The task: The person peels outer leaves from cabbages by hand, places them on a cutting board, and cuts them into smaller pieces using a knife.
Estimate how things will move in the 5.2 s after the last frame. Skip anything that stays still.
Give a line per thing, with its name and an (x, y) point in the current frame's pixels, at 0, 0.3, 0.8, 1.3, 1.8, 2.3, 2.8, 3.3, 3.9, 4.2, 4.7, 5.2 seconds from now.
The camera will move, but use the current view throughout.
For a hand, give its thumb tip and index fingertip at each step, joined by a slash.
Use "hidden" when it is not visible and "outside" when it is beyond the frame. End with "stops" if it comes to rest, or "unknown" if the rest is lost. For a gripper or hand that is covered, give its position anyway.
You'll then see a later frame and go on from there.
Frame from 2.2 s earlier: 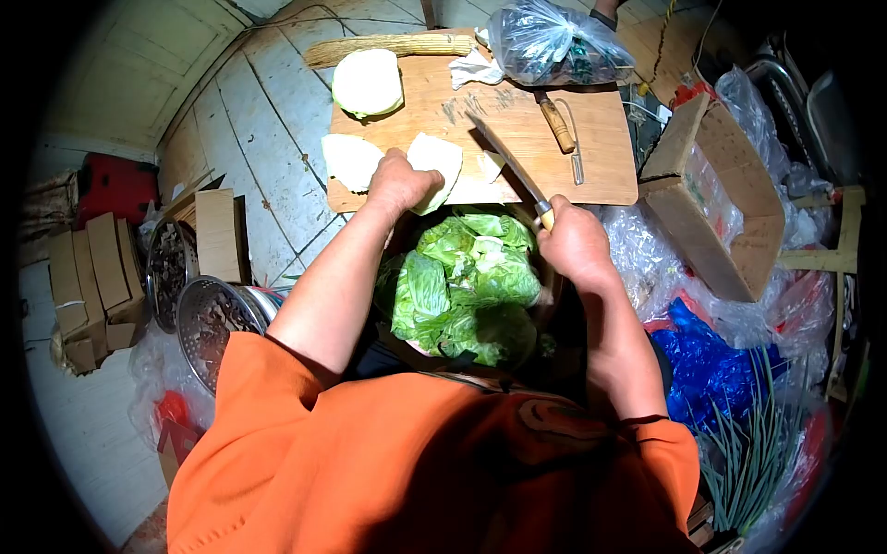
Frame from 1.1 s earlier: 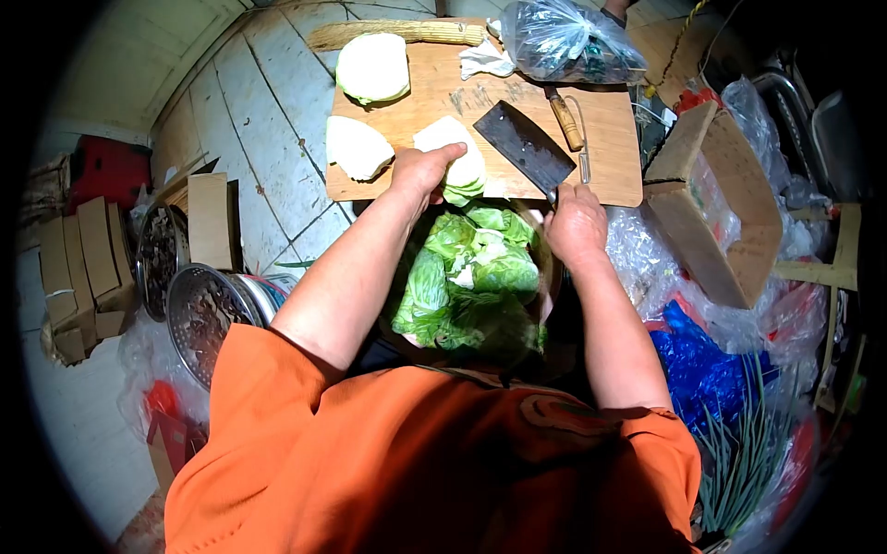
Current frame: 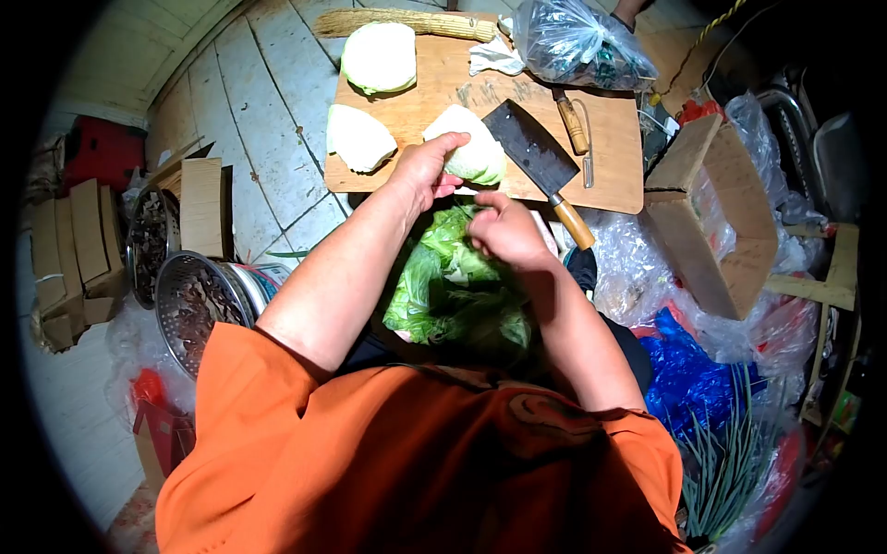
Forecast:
pale cabbage wedge: (468, 147) (483, 146) (498, 136) (482, 151) (480, 146) (454, 149) (439, 147) (439, 148) (444, 147) stops
left hand: (465, 136)/(460, 152) (496, 155)/(485, 156) (480, 115)/(477, 122) (458, 129)/(477, 135) (467, 134)/(476, 123) (447, 137)/(441, 133) (425, 132)/(431, 133) (423, 130)/(425, 132) (426, 127)/(431, 129) (427, 128)/(432, 132) (431, 129)/(435, 132) (435, 137)/(430, 133)
right hand: (472, 229)/(472, 213) (486, 180)/(497, 162) (502, 171)/(524, 143) (493, 173)/(516, 137) (490, 167)/(510, 133) (486, 173)/(492, 149) (442, 168)/(456, 138) (438, 169)/(456, 141) (439, 169)/(441, 129) (440, 168)/(445, 132) (438, 171)/(446, 133) (444, 163)/(459, 143)

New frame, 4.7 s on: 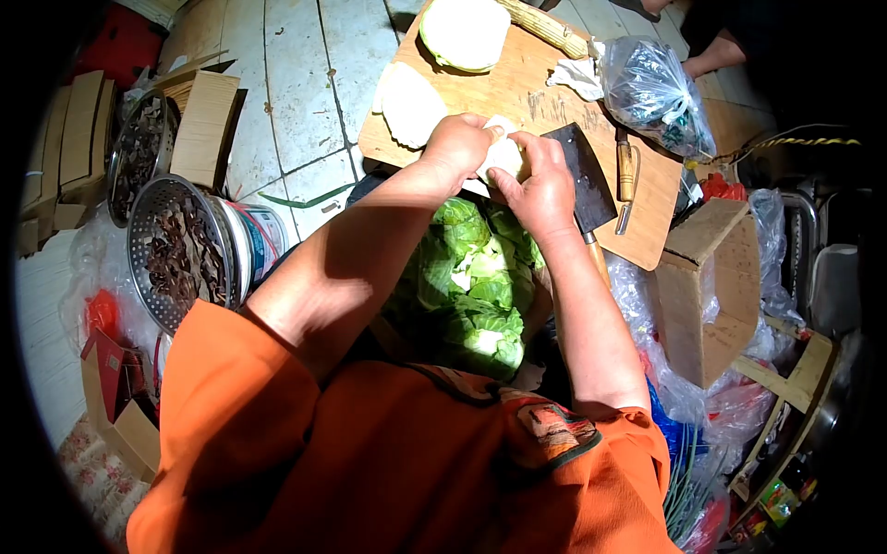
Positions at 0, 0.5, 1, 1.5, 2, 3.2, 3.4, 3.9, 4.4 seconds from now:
cleaver with wooden handle: (586, 180) (586, 180) (586, 180) (573, 161) (592, 185) (577, 180) (571, 186) (563, 202) (556, 187)
pale cabbage wedge: (502, 151) (504, 147) (505, 130) (517, 123) (494, 126) stops
small cabbage chunk: hidden (515, 165) (559, 175) (546, 177) (553, 181) (540, 179) (542, 178) (562, 185) (565, 186)
left hand: (502, 129)/(500, 131) (498, 137)/(491, 128) (491, 115)/(476, 105) (513, 119)/(512, 94) (538, 187)/(542, 174) (526, 176)/(530, 165) (528, 174)/(527, 165) (532, 174)/(527, 163) (535, 180)/(534, 167)
right hand: (494, 175)/(517, 139) (504, 169)/(527, 155) (546, 181)/(560, 167) (579, 203)/(591, 176) (588, 255)/(608, 229) (565, 250)/(575, 237) (567, 267)/(577, 247) (561, 279)/(571, 269) (553, 263)/(561, 253)

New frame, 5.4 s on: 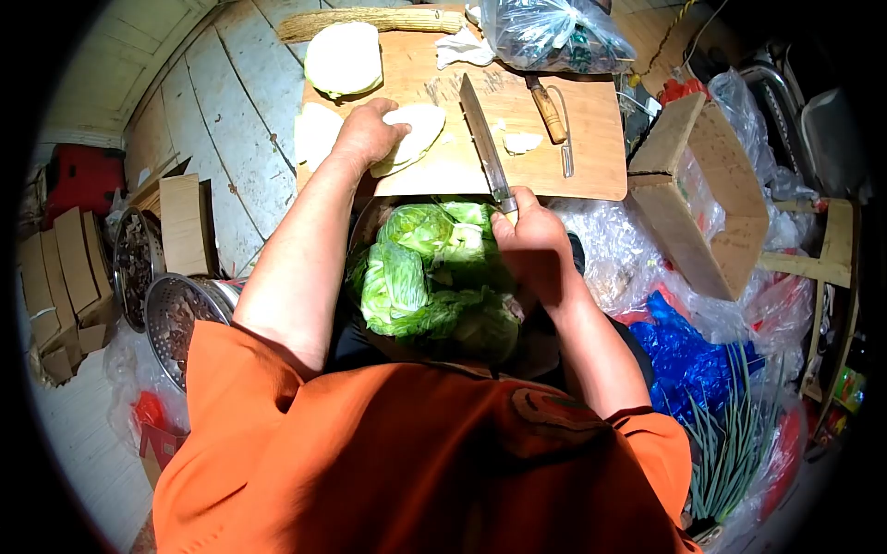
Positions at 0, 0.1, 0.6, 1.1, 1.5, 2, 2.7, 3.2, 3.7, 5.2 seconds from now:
cleaver with wooden handle: (484, 140) (478, 138) (468, 151) (467, 142) (466, 141) (491, 137) (463, 152) (444, 134) (488, 111) (482, 159)
pale cabbage wedge: (410, 136) (417, 142) (435, 155) (434, 156) (437, 156) (436, 147) (432, 150) (430, 151) (375, 122) (375, 122)
left hand: (405, 129)/(390, 106) (409, 133)/(395, 112) (436, 149)/(428, 128) (435, 147)/(426, 127) (434, 145)/(429, 129) (422, 137)/(415, 119) (419, 139)/(415, 123) (417, 140)/(415, 122) (438, 115)/(453, 95) (455, 143)/(449, 139)
right hand: (500, 217)/(514, 199) (498, 221)/(509, 200) (493, 235)/(504, 213) (505, 212)/(507, 207) (491, 216)/(500, 203) (508, 207)/(521, 196) (511, 233)/(513, 224) (474, 203)/(484, 195) (496, 200)/(505, 183) (546, 231)/(541, 216)

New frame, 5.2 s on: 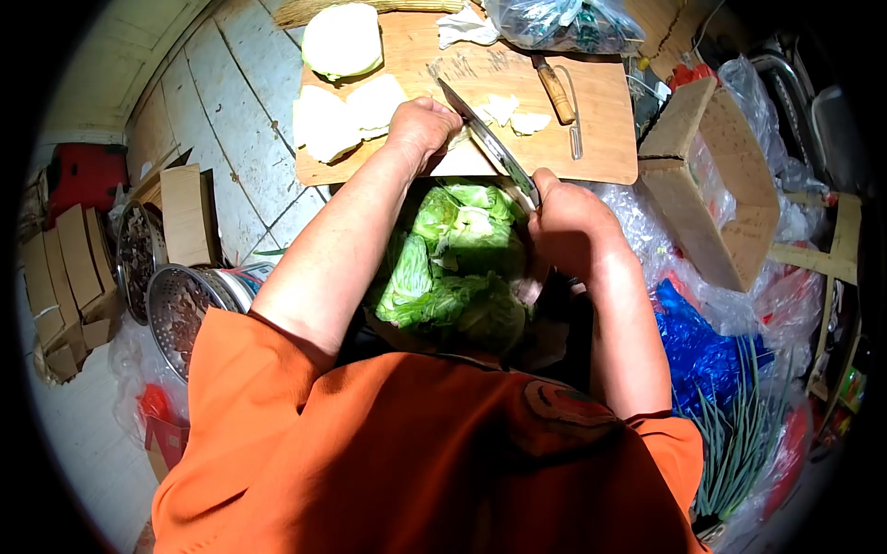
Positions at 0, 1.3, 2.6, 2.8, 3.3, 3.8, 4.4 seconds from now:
cleaver with wooden handle: (486, 138) (493, 117) (532, 90) (510, 92) (471, 112) (457, 131) (455, 130)
pale cabbage wedge: (374, 105) (374, 105) (374, 105) (389, 104) (420, 123) stops
left hand: (459, 124)/(452, 119) (457, 112)/(455, 107) (455, 106)/(460, 85) (377, 81)/(382, 63) (402, 120)/(389, 97) (415, 127)/(394, 113) (418, 125)/(406, 106)
right hand: (554, 213)/(549, 198) (520, 193)/(531, 179) (546, 195)/(564, 168) (536, 203)/(552, 174) (512, 213)/(526, 187) (502, 220)/(514, 193) (498, 219)/(513, 191)

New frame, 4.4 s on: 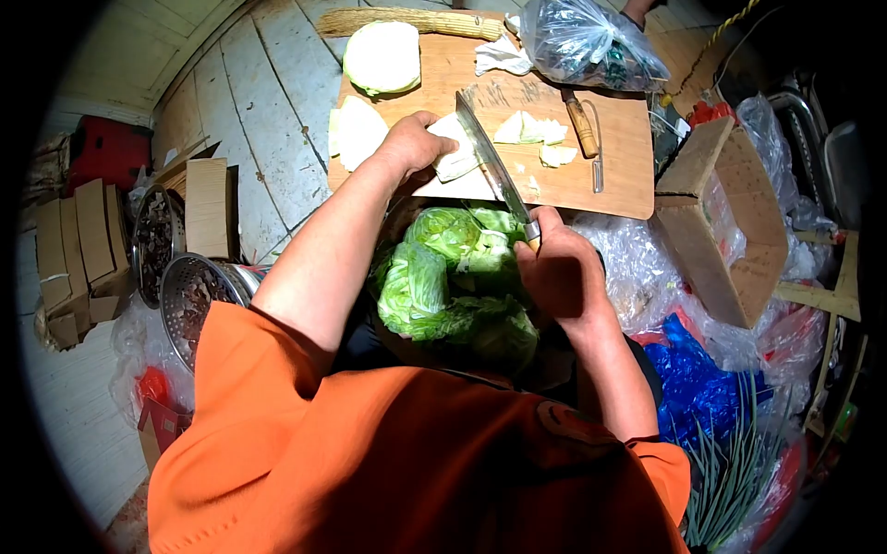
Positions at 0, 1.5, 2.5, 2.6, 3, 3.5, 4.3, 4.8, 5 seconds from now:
cleaver with wooden handle: (489, 158) (473, 166) (456, 133) (453, 135) (471, 127) (528, 122) (505, 169) (488, 151) (492, 150)
pale cabbage wedge: (453, 147) (458, 143) (453, 145) (451, 147) (431, 158) (416, 132) stops
narrow cabbage strip: hidden hidden (469, 139) (469, 139) (457, 133) (480, 149) (483, 150) (480, 151) (473, 155)
left hand: (451, 147)/(440, 128) (451, 142)/(435, 129) (449, 138)/(438, 133) (449, 139)/(438, 132) (441, 126)/(440, 100) (467, 160)/(473, 136) (482, 165)/(469, 146) (481, 164)/(468, 145) (471, 170)/(463, 151)
right hand: (522, 245)/(538, 220) (516, 248)/(517, 240) (491, 203)/(497, 195) (490, 195)/(494, 188) (499, 215)/(506, 201) (537, 221)/(549, 205) (540, 253)/(547, 244) (531, 221)/(531, 217) (521, 228)/(528, 213)

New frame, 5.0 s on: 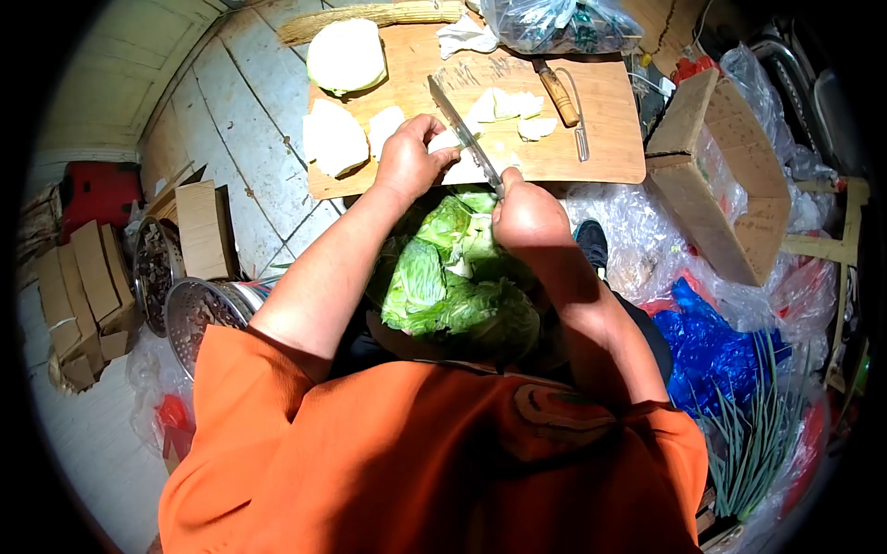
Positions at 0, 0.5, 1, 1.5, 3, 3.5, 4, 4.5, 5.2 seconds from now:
cleaver with wooden handle: (464, 132) (463, 140) (457, 157) (453, 149) (472, 141) (477, 126) (500, 98) (474, 106) (461, 126)
pale cabbage wedge: (384, 129) (384, 129) (384, 129) (384, 129) (384, 129) (384, 129) (384, 129) (389, 132) (418, 139)
narrow cabbage strip: (448, 140) (445, 140) (446, 143) (444, 145) (448, 124) (452, 113) (458, 108) hidden hidden
left hand: (448, 155)/(438, 137) (428, 144)/(421, 140) (443, 147)/(435, 146) (439, 149)/(432, 145) (450, 123)/(436, 119) (454, 117)/(443, 109) (452, 111)/(449, 109) (379, 131)/(393, 103) (398, 140)/(405, 115)
right hand: (504, 207)/(511, 190) (509, 224)/(519, 210) (517, 230)/(520, 225) (514, 211)/(513, 200) (512, 212)/(517, 198) (502, 206)/(516, 190) (515, 190)/(525, 174) (501, 208)/(514, 186) (494, 218)/(506, 200)

